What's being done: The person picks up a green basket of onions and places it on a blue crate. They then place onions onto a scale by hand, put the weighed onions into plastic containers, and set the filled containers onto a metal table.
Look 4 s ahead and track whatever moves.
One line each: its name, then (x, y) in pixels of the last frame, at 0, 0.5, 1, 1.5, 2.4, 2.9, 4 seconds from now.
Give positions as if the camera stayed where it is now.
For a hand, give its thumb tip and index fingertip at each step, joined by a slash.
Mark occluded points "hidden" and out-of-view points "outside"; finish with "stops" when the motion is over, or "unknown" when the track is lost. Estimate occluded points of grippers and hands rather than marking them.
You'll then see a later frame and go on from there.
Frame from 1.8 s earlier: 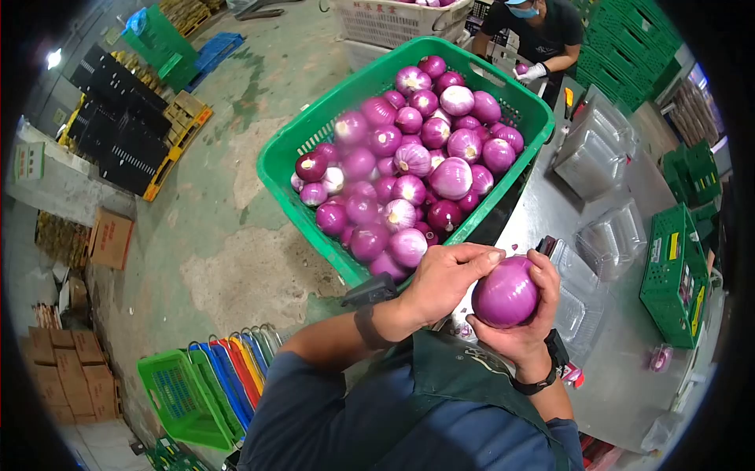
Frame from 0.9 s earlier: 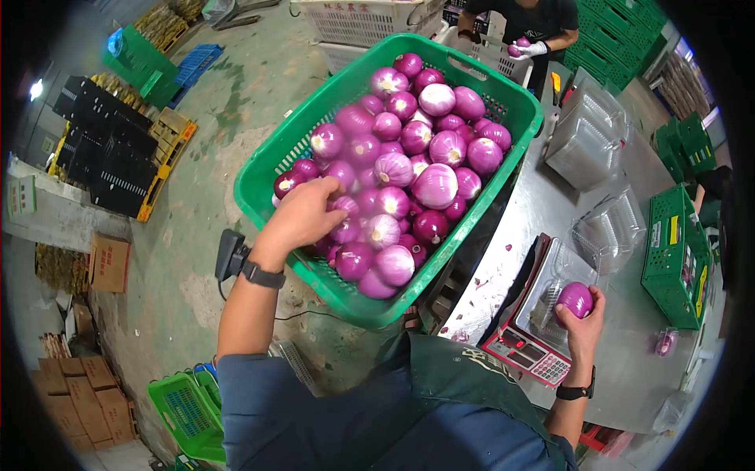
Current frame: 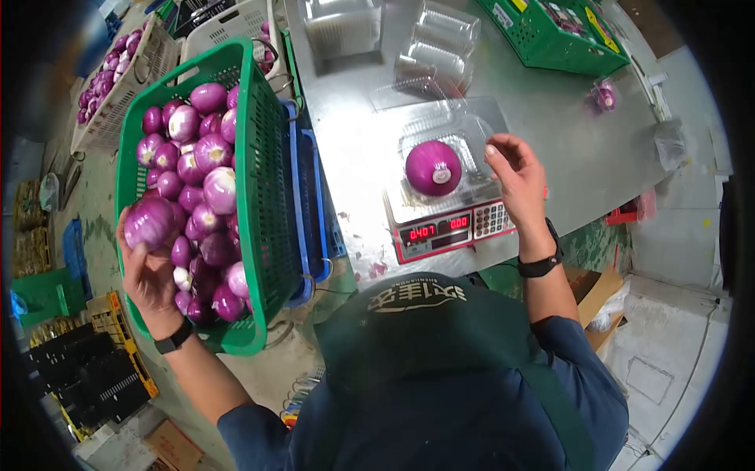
large smooth red onion: (433, 168) (433, 168) (448, 165) (455, 171) (446, 172) (446, 172) (560, 148)
striped red onion: (151, 224) (384, 250) (532, 159) (502, 150) (465, 158) (472, 162) (569, 156)
clear plastic clamshell container: (434, 147) (434, 147) (434, 147) (434, 147) (434, 147) (447, 170) (565, 160)
left hand: (136, 243)/(129, 209) (408, 254)/(375, 209) (472, 182)/(447, 149) (474, 188)/(460, 148) (426, 210)/(386, 185) (410, 217)/(406, 219) (525, 176)/(509, 163)
right hand: (487, 150)/(491, 141) (448, 268)/(436, 194) (533, 177)/(531, 136) (499, 173)/(510, 127) (473, 140)/(487, 105) (508, 202)/(494, 163) (576, 156)/(564, 155)

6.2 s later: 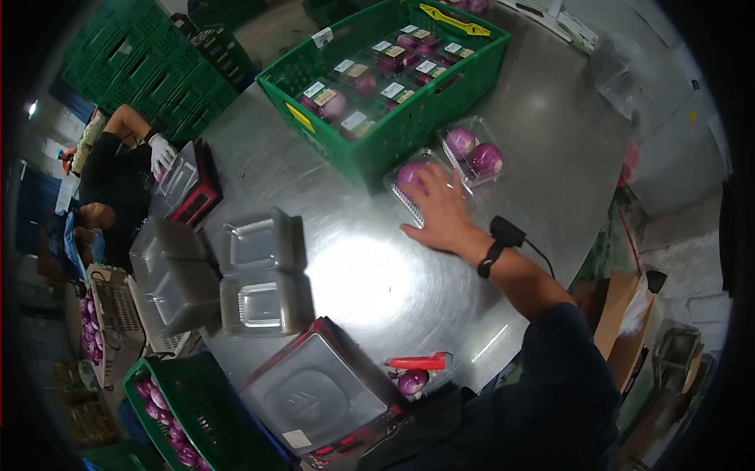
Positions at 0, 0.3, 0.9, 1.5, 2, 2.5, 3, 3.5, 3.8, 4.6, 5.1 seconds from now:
clear plastic clamshell container: hidden (445, 166) (501, 120) stops
clear plastic clamshell container: hidden hidden (234, 314) (243, 283) (299, 371) (289, 424) (292, 408) stops

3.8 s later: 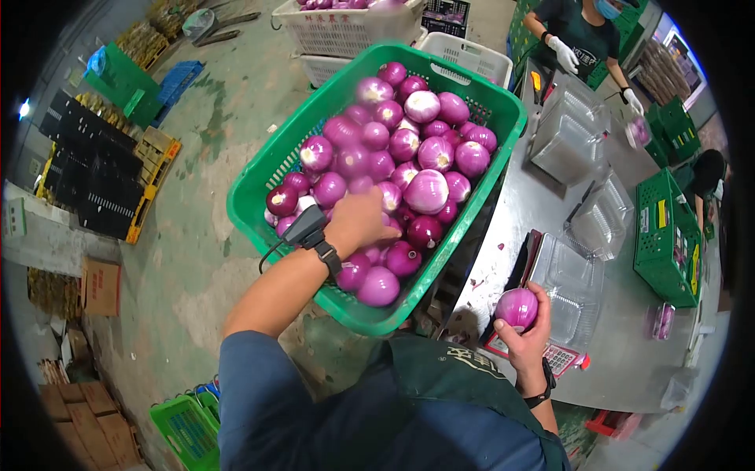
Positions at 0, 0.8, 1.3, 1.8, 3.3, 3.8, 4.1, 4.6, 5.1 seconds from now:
clear plastic clamshell container: (566, 292) (566, 292) (566, 292) (566, 292) (566, 292) (566, 292) (559, 302) (555, 327) (557, 315)
glossy red onion: (517, 309) (551, 304) (585, 317) (604, 321) (578, 338) (576, 335) stops
round red onion: hidden hidden (385, 125) (454, 202) (578, 311) (572, 309) (572, 309) (572, 309) (574, 303)
pale red onion: hidden hidden hidden (436, 273) hidden (549, 326) (547, 326) (547, 326) (553, 320)
left hand: (396, 233)/(372, 201) (386, 148)/(365, 124) (400, 134)/(380, 121) (444, 196)/(474, 207) (571, 324)/(594, 303) (554, 313)/(569, 301) (521, 308)/(522, 294) (536, 342)/(533, 335) (541, 330)/(541, 314)
right hand: (497, 322)/(529, 284) (529, 314)/(561, 286) (567, 320)/(597, 304) (589, 326)/(615, 308) (570, 342)/(584, 324) (603, 327)/(603, 322) (603, 295)/(598, 291) (589, 347)/(602, 316) (576, 352)/(579, 343)

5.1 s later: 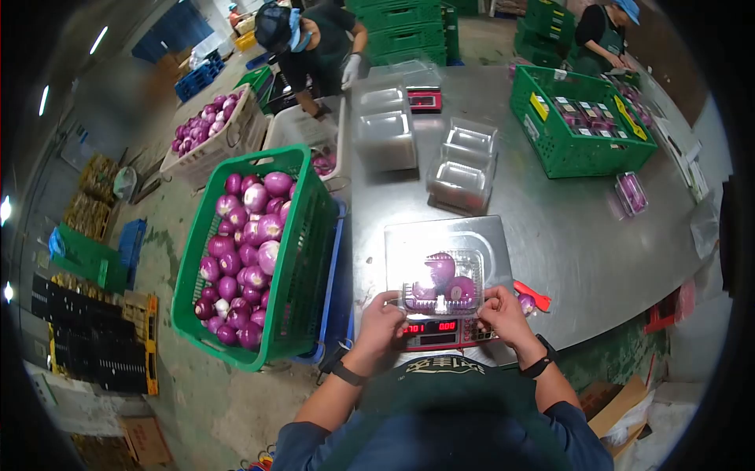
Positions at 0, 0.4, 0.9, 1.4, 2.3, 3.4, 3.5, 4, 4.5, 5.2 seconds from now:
clear plastic clamshell container: (441, 286) (491, 292) (593, 226) (616, 197) stops
glossy red onion: (461, 292) (510, 298) (600, 234) hidden hidden hidden hidden hidden hidden hidden
round red onion: (440, 267) (500, 273) (608, 219) hidden hidden hidden hidden hidden hidden hidden
pale red onion: (421, 297) (477, 295) (594, 216) hidden hidden hidden hidden hidden hidden hidden
clear plastic clamshell container: hidden hidden hidden (473, 165) (439, 192) (433, 257) stops
dark red onion: hidden hidden hidden hidden hidden (349, 305) (357, 304) (406, 287) (465, 267) (446, 266)
red onion with white patch: hidden hidden hidden hidden hidden hidden hidden (232, 267) (301, 297) (415, 285)
left hand: (403, 312)/(400, 299) (456, 308)/(453, 289) (402, 283)/(395, 276) (243, 320)/(239, 317) (246, 343)/(245, 322) (224, 291)/(218, 282) (231, 291)/(224, 275) (243, 277)/(237, 259) (313, 320)/(299, 273) (411, 288)/(406, 266)
right hand: (478, 310)/(481, 298) (525, 304)/(530, 282) (605, 237)/(600, 237) (508, 184)/(509, 176) (445, 221)/(457, 215) (326, 322)/(339, 288) (335, 320)/(347, 287) (386, 294)/(401, 264) (454, 286)/(469, 245) (456, 274)/(461, 251)

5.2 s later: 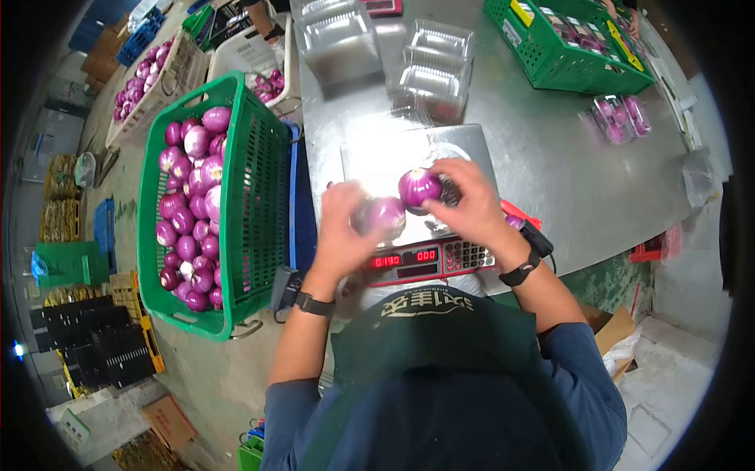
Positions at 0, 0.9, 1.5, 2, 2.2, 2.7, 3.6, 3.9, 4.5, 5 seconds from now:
dark red onion: (420, 188) (419, 190) (382, 211) (387, 210) (388, 207) (442, 179) (467, 199) (483, 201) (494, 203) (447, 176)
red onion with white patch: (382, 218) (421, 189) stops
oval red onion: hidden hidden hidden hidden hidden (216, 168) (280, 215) (308, 219) (388, 209) (383, 208)
left hand: (378, 221)/(369, 195) (321, 245)/(318, 238) (163, 267)/(160, 266) (189, 223)/(168, 220) (185, 213)/(169, 207) (219, 176)/(203, 159) (233, 220)/(286, 196) (270, 218)/(323, 201) (403, 231)/(381, 186) (343, 211)/(336, 187)
right hand: (433, 200)/(437, 171) (425, 155)/(434, 135) (375, 236)/(368, 194) (379, 234)/(370, 194) (379, 233)/(371, 190) (419, 191)/(431, 156) (452, 212)/(449, 181) (472, 214)/(469, 185) (484, 214)/(483, 185) (445, 191)/(434, 151)

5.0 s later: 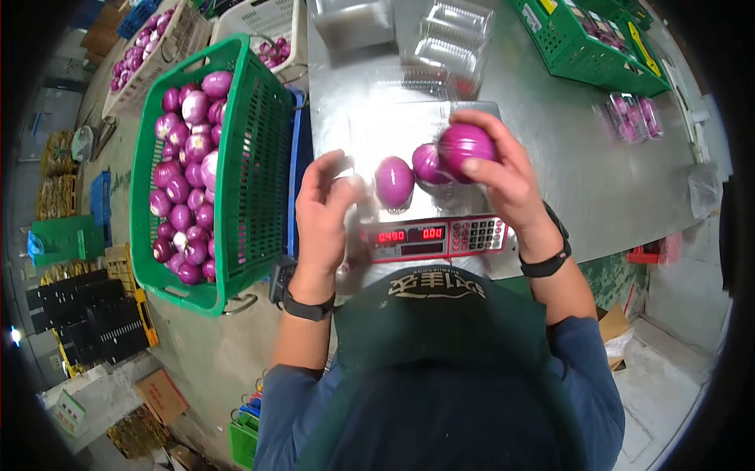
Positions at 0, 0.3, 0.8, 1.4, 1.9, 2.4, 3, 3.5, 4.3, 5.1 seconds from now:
clear plastic clamshell container: (419, 153) (419, 153) (422, 151) (441, 173) (530, 167) (607, 122) stops
dark red onion: (467, 151) (322, 222) (369, 251) (403, 238) (497, 223) (430, 222) (382, 242) (352, 252) (378, 202) (359, 193)
red onion with white patch: (431, 164) (431, 164) (431, 164) (474, 171) (563, 166) (628, 128) (628, 128) hidden hidden hidden
oval red onion: (394, 181) (394, 181) (394, 181) (437, 175) (539, 161) (623, 104) (623, 104) hidden hidden hidden
clear plastic clamshell container: hidden hidden hidden hidden (465, 40) (465, 40) (458, 36) (431, 130) (402, 155) (402, 155)
left hand: (352, 180)/(345, 154) (294, 202)/(320, 191) (366, 221)/(380, 220) (407, 208)/(410, 213) (512, 194)/(514, 205) (428, 192)/(438, 192) (368, 217)/(383, 211) (338, 231)/(348, 216) (179, 253)/(170, 243) (123, 245)/(133, 243)
right hand: (468, 165)/(457, 122) (433, 125)/(434, 91) (473, 152)/(466, 101) (504, 206)/(504, 186) (577, 175)/(563, 171) (563, 97)/(573, 88) (443, 74)/(447, 73) (449, 151)/(460, 139) (369, 209)/(373, 164) (350, 194)/(366, 158)

